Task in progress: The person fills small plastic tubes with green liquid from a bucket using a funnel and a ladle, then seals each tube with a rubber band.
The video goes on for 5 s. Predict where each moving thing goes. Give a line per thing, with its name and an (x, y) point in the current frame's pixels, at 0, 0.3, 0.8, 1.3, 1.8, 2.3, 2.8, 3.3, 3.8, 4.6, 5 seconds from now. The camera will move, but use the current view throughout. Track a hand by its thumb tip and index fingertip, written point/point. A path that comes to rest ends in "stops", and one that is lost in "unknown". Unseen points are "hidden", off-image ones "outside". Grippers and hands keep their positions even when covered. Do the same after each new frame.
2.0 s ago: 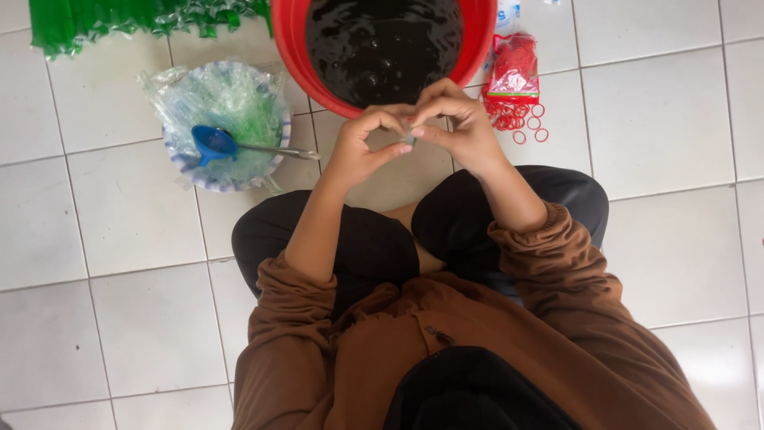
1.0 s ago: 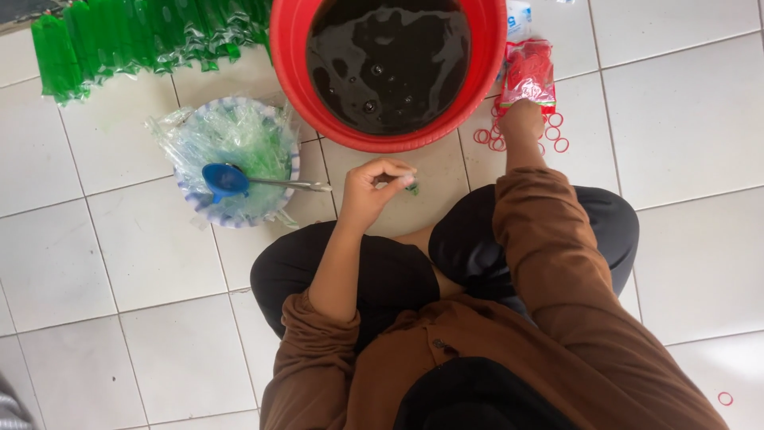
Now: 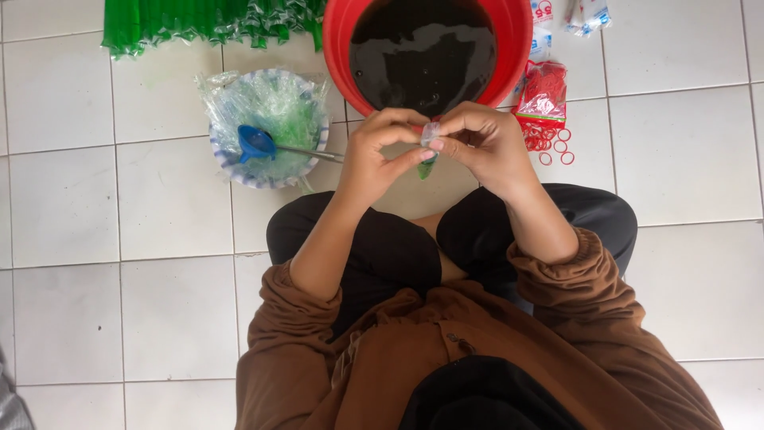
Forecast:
plastic tube of green liquid: (426, 160) (418, 176) (423, 171) (415, 180) (417, 173) (436, 172) (457, 190) (460, 115) (533, 102) (522, 153) (459, 176)
red rubber band: hidden (434, 137) (440, 145) (445, 153) (451, 161) (482, 139) (470, 142) (460, 145) (451, 148) (421, 156) (435, 145)
left hand: (439, 153)/(431, 146) (431, 163)/(421, 161) (441, 160)/(430, 160) (418, 174)/(400, 178) (418, 162)/(408, 163) (430, 155)/(431, 162) (499, 139)/(500, 123) (459, 125)/(455, 117) (466, 114)/(471, 114) (446, 121)/(442, 126) (413, 123)/(417, 125)
right hand: (427, 142)/(429, 135) (446, 134)/(434, 134) (434, 149)/(437, 133) (515, 127)/(531, 96) (519, 138)/(513, 139) (527, 151)/(560, 145) (587, 155)/(601, 169) (533, 114)/(558, 112) (415, 211)/(445, 212) (407, 216)/(414, 209) (423, 199)/(430, 189)

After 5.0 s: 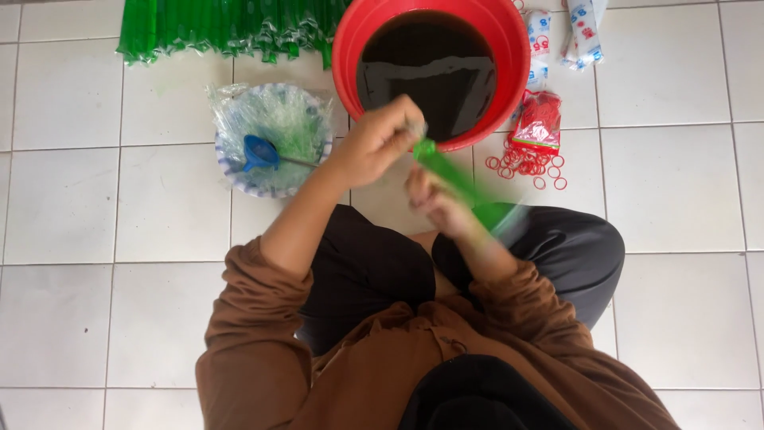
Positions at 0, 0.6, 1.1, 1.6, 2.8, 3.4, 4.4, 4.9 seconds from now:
plastic tube of green liquid: (460, 185) (449, 215) (417, 196) (497, 192) (428, 236) (410, 168) (403, 246) (436, 162)
red rubber band: (437, 155) (461, 136) (461, 161) hidden hidden (459, 172) (461, 179) (461, 154)
left hand: (418, 133)/(422, 135) (433, 177)/(431, 184) (419, 164)/(429, 165) (470, 149)/(470, 142) (432, 168)/(439, 173) (438, 181)/(442, 188) (432, 160)/(443, 156) (440, 152)/(451, 152)
right hand: (423, 207)/(429, 198) (452, 136)/(474, 88) (469, 165)/(465, 117) (435, 182)/(417, 184) (426, 204)/(417, 213) (519, 145)/(517, 175) (481, 184)/(481, 204) (505, 153)/(495, 176)

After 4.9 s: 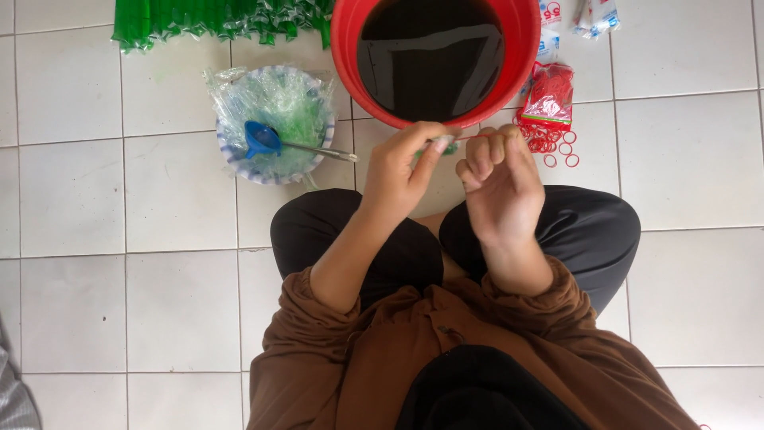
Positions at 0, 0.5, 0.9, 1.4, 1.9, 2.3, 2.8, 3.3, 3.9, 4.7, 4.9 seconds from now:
plastic tube of green liquid: (442, 148) (450, 239) (448, 233) (430, 184) (432, 185) (420, 205) (427, 212) (413, 216) (426, 199) (432, 202) (418, 187)
red rubber band: (468, 139) (479, 149) (486, 156) (478, 147) (457, 147) (451, 148) (449, 161) (436, 170) (434, 180) (415, 185) (403, 194)
left hand: (446, 138)/(457, 137) (467, 187)/(477, 186) (457, 183)/(464, 175) (430, 162)/(437, 158) (449, 157)/(453, 168) (419, 163)/(411, 192) (422, 177)/(432, 171) (415, 189)/(404, 145) (420, 190)/(428, 177) (391, 196)/(380, 200) (390, 202)/(368, 217)
right hand: (515, 136)/(504, 161) (466, 201)/(458, 178) (478, 150)/(481, 118) (451, 168)/(469, 119) (426, 183)/(440, 126) (432, 178)/(436, 155) (429, 188)/(432, 152) (418, 200)/(420, 163) (425, 186)/(423, 180) (430, 186)/(423, 194) (425, 182)/(421, 195)

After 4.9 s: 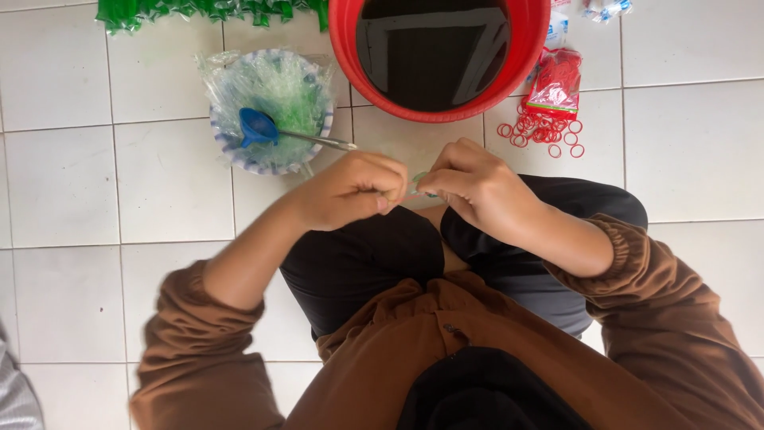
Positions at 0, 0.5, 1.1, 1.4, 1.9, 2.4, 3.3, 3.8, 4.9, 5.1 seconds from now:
plastic tube of green liquid: (424, 185) (418, 189) (423, 190) (436, 195) (439, 192) (427, 207) (449, 204) (445, 183) (437, 191) (457, 184)
red rubber band: (408, 195) (407, 151) (416, 155) (423, 154) (431, 152) (428, 151) (432, 198) (459, 183) (482, 162) (486, 157)
left hand: (395, 203)/(372, 218) (420, 156)/(418, 124) (416, 157)/(424, 127) (425, 156)/(430, 122) (433, 162)/(445, 124) (448, 158)/(445, 129) (453, 208)/(458, 175) (443, 177)/(448, 142) (457, 177)/(461, 174) (455, 194)/(465, 180)
right hand: (431, 180)/(427, 194) (430, 180)/(425, 187) (435, 174)/(434, 173) (442, 167)/(434, 165) (440, 169)/(445, 163) (439, 179)/(441, 175) (445, 187)/(437, 175) (502, 213)/(517, 215) (455, 188)/(468, 126) (466, 175)/(475, 122)

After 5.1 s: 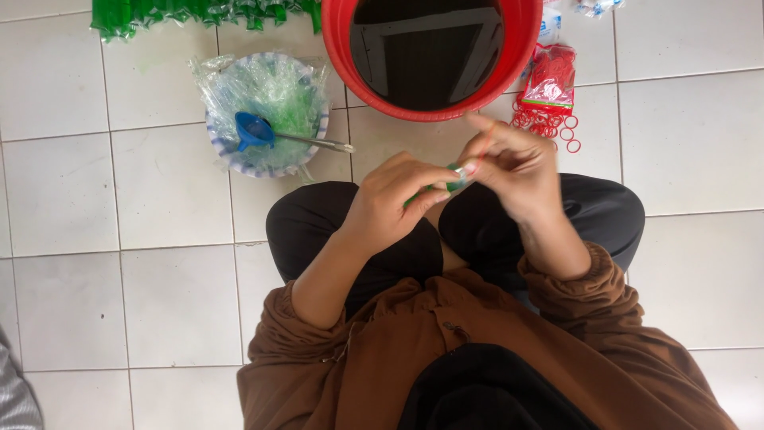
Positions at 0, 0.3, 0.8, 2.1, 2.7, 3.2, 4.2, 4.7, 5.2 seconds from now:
plastic tube of green liquid: (451, 180) (441, 210) (442, 225) (447, 218) (464, 213) (467, 205) (438, 218) (425, 185) (364, 155)
red rubber band: (480, 153) (461, 181) (423, 217) hidden (483, 175) (489, 161) (445, 172) (425, 154) hidden
left hand: (449, 190)/(459, 175) (457, 177)/(477, 173) (403, 205)/(396, 230) (458, 191)/(458, 169) (470, 182)/(468, 159) (470, 184)/(452, 159) (448, 173)/(441, 167) (421, 158)/(415, 146) (362, 147)/(361, 139)
right hand: (460, 171)/(468, 118) (451, 200)/(444, 168) (438, 227)/(445, 221) (446, 182)/(441, 180) (495, 168)/(516, 167) (465, 172)/(507, 133) (436, 171)/(451, 114) (439, 190)/(438, 122) (400, 211)/(390, 173)

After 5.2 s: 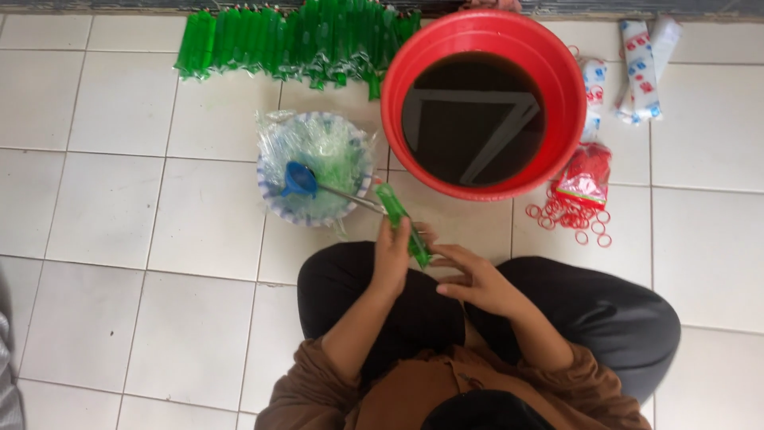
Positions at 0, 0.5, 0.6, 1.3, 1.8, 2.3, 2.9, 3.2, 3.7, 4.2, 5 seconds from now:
plastic tube of green liquid: (403, 225) (345, 28) (346, 22) hidden hidden hidden hidden hidden hidden hidden hidden
blue funnel: (298, 180) (298, 180) (298, 180) (298, 180) (301, 177) (360, 175) (440, 214) (452, 205) (531, 183) (531, 197) (504, 201)
empty clear plastic tube: hidden hidden hidden hidden hidden hidden (304, 138) (301, 141) (464, 193) (436, 205) (463, 206)
left hand: (404, 217)/(402, 208) (349, 56)/(354, 22) (364, 48)/(351, 19) (356, 203)/(351, 186) (293, 195)/(286, 178) (358, 196)/(348, 188) (308, 138)/(304, 135) (304, 145)/(301, 134) (470, 266)/(472, 267) (440, 202)/(435, 201) (478, 229)/(469, 217)
right hand: (435, 289)/(428, 248) (440, 262)/(434, 252) (438, 263)/(430, 256) (432, 264)/(426, 252) (344, 231)/(337, 219) (344, 192)/(359, 159) (427, 232)/(439, 209) (431, 226)/(434, 223) (485, 203)/(484, 190) (488, 189)/(479, 181) (469, 208)/(464, 174)

